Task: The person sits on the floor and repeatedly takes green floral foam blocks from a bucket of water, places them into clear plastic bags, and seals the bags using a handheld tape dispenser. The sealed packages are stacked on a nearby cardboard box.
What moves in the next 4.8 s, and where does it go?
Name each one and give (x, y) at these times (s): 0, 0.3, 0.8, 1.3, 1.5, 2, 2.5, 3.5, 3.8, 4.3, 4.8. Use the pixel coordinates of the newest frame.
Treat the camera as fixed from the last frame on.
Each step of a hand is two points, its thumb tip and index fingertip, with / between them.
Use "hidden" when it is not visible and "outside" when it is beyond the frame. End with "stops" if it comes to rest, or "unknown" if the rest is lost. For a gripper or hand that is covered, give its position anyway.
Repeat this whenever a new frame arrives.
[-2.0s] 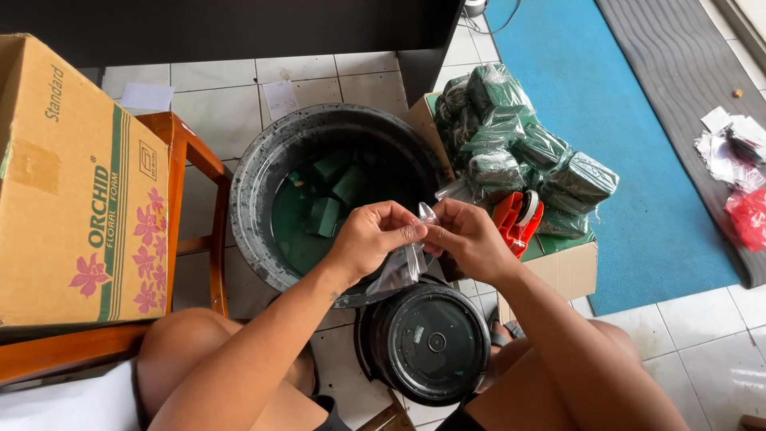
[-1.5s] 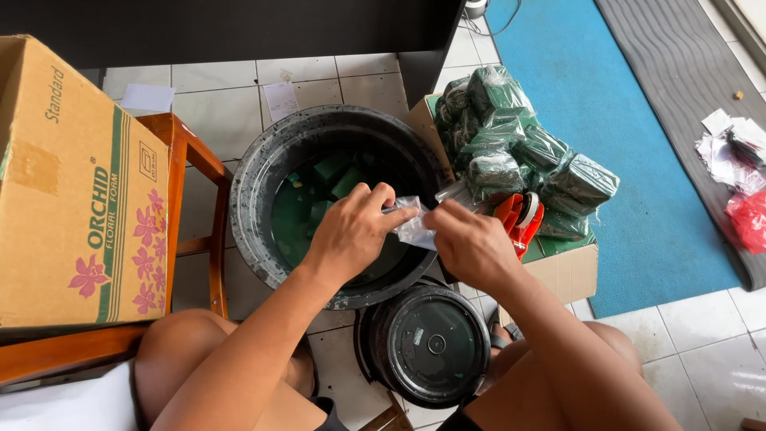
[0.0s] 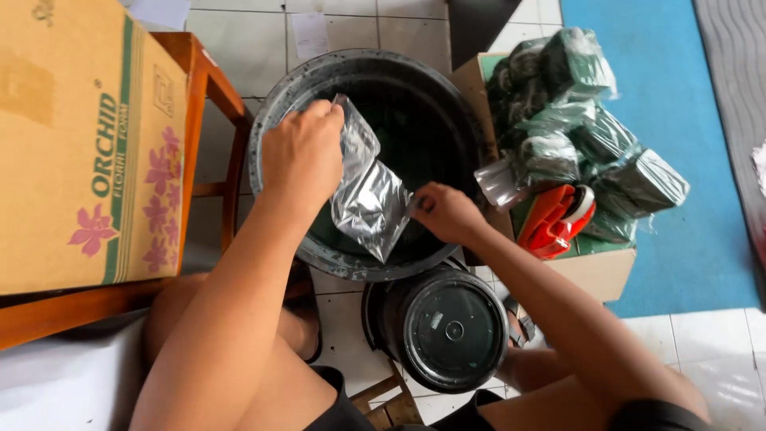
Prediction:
clear plastic bag: (366, 192) (345, 136) (357, 155) (402, 168) (432, 154) (437, 132) (441, 135) (426, 138) (442, 195) (453, 151) (439, 158)
green floral foam block: hidden hidden hidden (475, 198) (462, 191) (460, 184) (473, 183) (478, 190) (471, 181) (470, 186) (471, 188)
left hand: (316, 139)/(334, 123) (299, 114)/(335, 93) (338, 130)/(345, 144) (375, 170)/(403, 153) (406, 183)/(440, 129) (413, 189)/(453, 127) (417, 175)/(452, 115) (431, 198)/(471, 128) (429, 190)/(461, 125) (433, 187)/(444, 148) (445, 194)/(443, 192)
right hand: (410, 211)/(416, 198) (352, 213)/(376, 221) (371, 216)/(386, 231) (491, 250)/(474, 166) (479, 224)/(457, 177) (468, 221)/(465, 150) (488, 210)/(479, 147) (500, 223)/(469, 172) (485, 212)/(471, 169) (466, 216)/(472, 171) (470, 201)/(471, 178)

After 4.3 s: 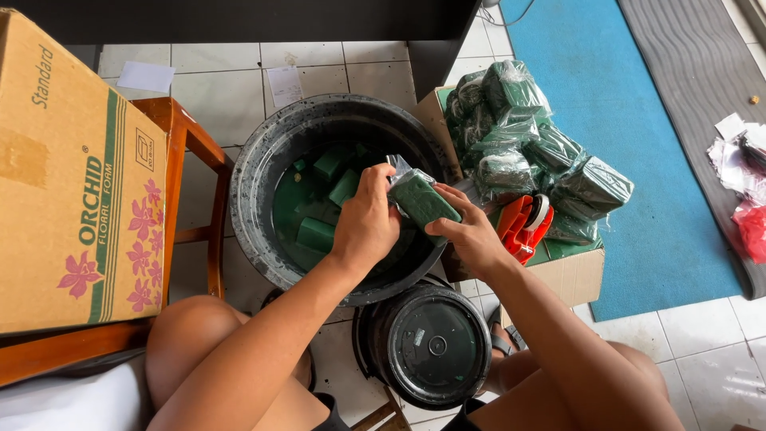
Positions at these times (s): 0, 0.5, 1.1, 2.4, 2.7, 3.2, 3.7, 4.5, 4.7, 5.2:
clear plastic bag: (405, 175) (396, 182) (407, 181) (434, 187) (436, 175) (424, 189) (402, 215) (395, 228) (390, 238) (372, 259)
green floral foam block: (425, 204) (428, 206) (397, 218) (404, 228) (413, 218) (408, 224) (401, 236) (394, 231) (389, 242) hidden
left hand: (393, 208)/(396, 173) (406, 214)/(403, 212) (402, 190)/(384, 193) (378, 201)/(376, 209) (384, 198)/(384, 194) (381, 194)/(385, 199) (375, 226)/(381, 230) (373, 210)/(370, 213) (369, 228)/(378, 238) (357, 237)/(356, 245)
right hand: (423, 231)/(427, 191) (427, 217)/(429, 197) (407, 230)/(422, 180) (432, 208)/(434, 214) (446, 208)/(441, 217) (436, 211)/(429, 216) (423, 241)/(414, 246) (418, 218)/(416, 222) (406, 231)/(404, 230) (387, 242)/(387, 246)

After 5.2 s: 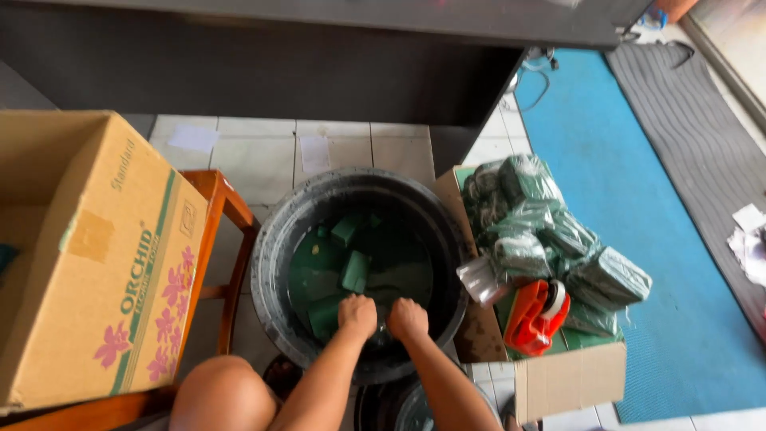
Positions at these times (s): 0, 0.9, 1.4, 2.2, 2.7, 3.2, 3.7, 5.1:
clear plastic bag: (382, 329) (384, 326) (385, 268) (394, 279) (387, 270) (397, 271) (402, 272) (411, 285)
green floral foam block: hidden hidden (385, 270) (407, 302) (412, 291) (421, 277) (422, 277) (430, 312)
left hand: (369, 306)/(367, 314) (370, 306)/(374, 299) (372, 263)/(377, 261) (420, 322)/(391, 258) (373, 239)/(386, 248) (380, 250)/(402, 237) (376, 246)/(401, 243) (431, 280)/(441, 299)
right hand: (398, 313)/(398, 317) (391, 318)/(394, 314) (394, 270)/(394, 259) (405, 262)/(400, 233) (425, 354)/(447, 279) (419, 316)/(446, 293) (413, 310)/(446, 290) (411, 342)/(440, 292)

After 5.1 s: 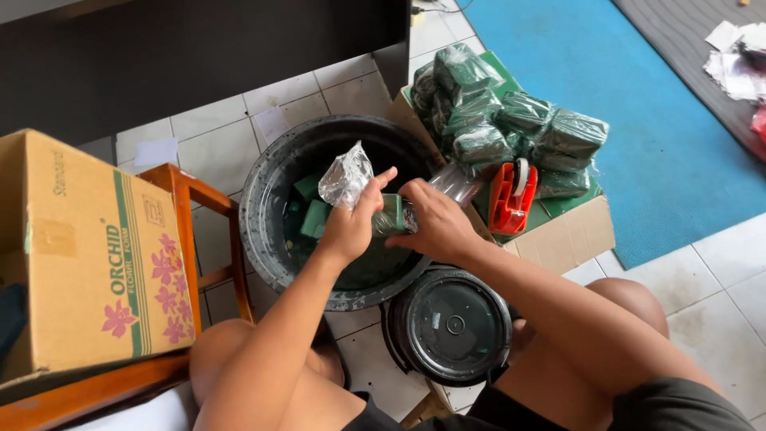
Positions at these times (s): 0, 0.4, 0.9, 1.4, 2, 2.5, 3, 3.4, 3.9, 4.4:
clear plastic bag: (365, 198) (369, 217) (372, 217) (372, 209) (375, 211) (374, 192) (379, 216) (370, 201) (378, 225) (369, 213)
green floral foam block: (390, 215) (394, 246) (394, 242) (394, 234) (389, 237) (394, 213) (396, 234) (389, 224) (391, 244) (382, 227)
left hand: (373, 183)/(393, 199) (357, 174)/(354, 217) (359, 168)/(360, 212) (374, 172)/(387, 204) (375, 180)/(381, 219) (369, 172)/(384, 178) (364, 168)/(390, 192) (364, 168)/(387, 180) (368, 182)/(398, 191) (343, 168)/(369, 190)
right hand: (387, 249)/(399, 198) (400, 248)/(371, 235) (400, 217)/(395, 204) (385, 239)/(400, 217) (374, 278)/(378, 197) (386, 250)/(413, 210) (389, 243)/(378, 222) (386, 259)/(406, 215) (397, 275)/(381, 230) (387, 269)/(384, 178)

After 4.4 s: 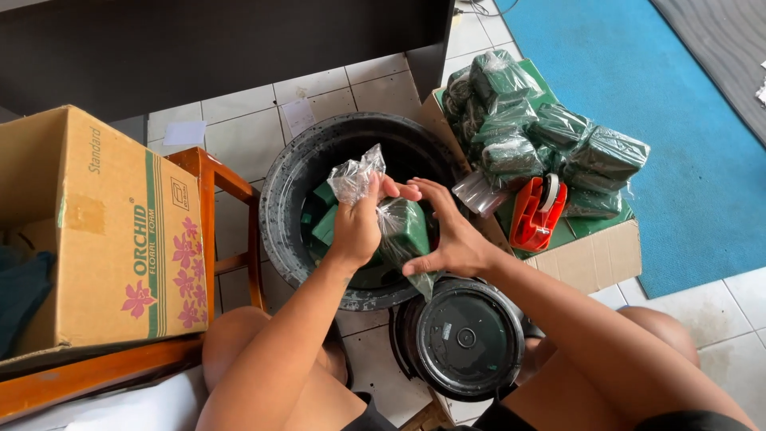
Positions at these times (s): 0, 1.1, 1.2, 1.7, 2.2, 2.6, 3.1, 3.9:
clear plastic bag: (393, 218) (398, 249) (397, 254) (398, 241) (424, 224) (450, 209) (439, 220) (422, 207)
green floral foam block: (405, 233) (407, 265) (404, 270) (405, 249) (429, 228) (451, 211) (441, 221) (422, 205)
left hand: (372, 170)/(396, 195) (376, 176)/(375, 224) (372, 176)/(372, 222) (356, 169)/(370, 211) (370, 179)/(384, 194) (442, 211)/(432, 206) (427, 225)/(417, 220) (414, 216)/(418, 204)
right hand: (405, 277)/(411, 183) (414, 278)/(392, 232) (413, 297)/(392, 271) (391, 269)/(400, 235) (425, 210)/(422, 219) (460, 183)/(434, 204) (453, 197)/(423, 217) (437, 361)/(432, 354)

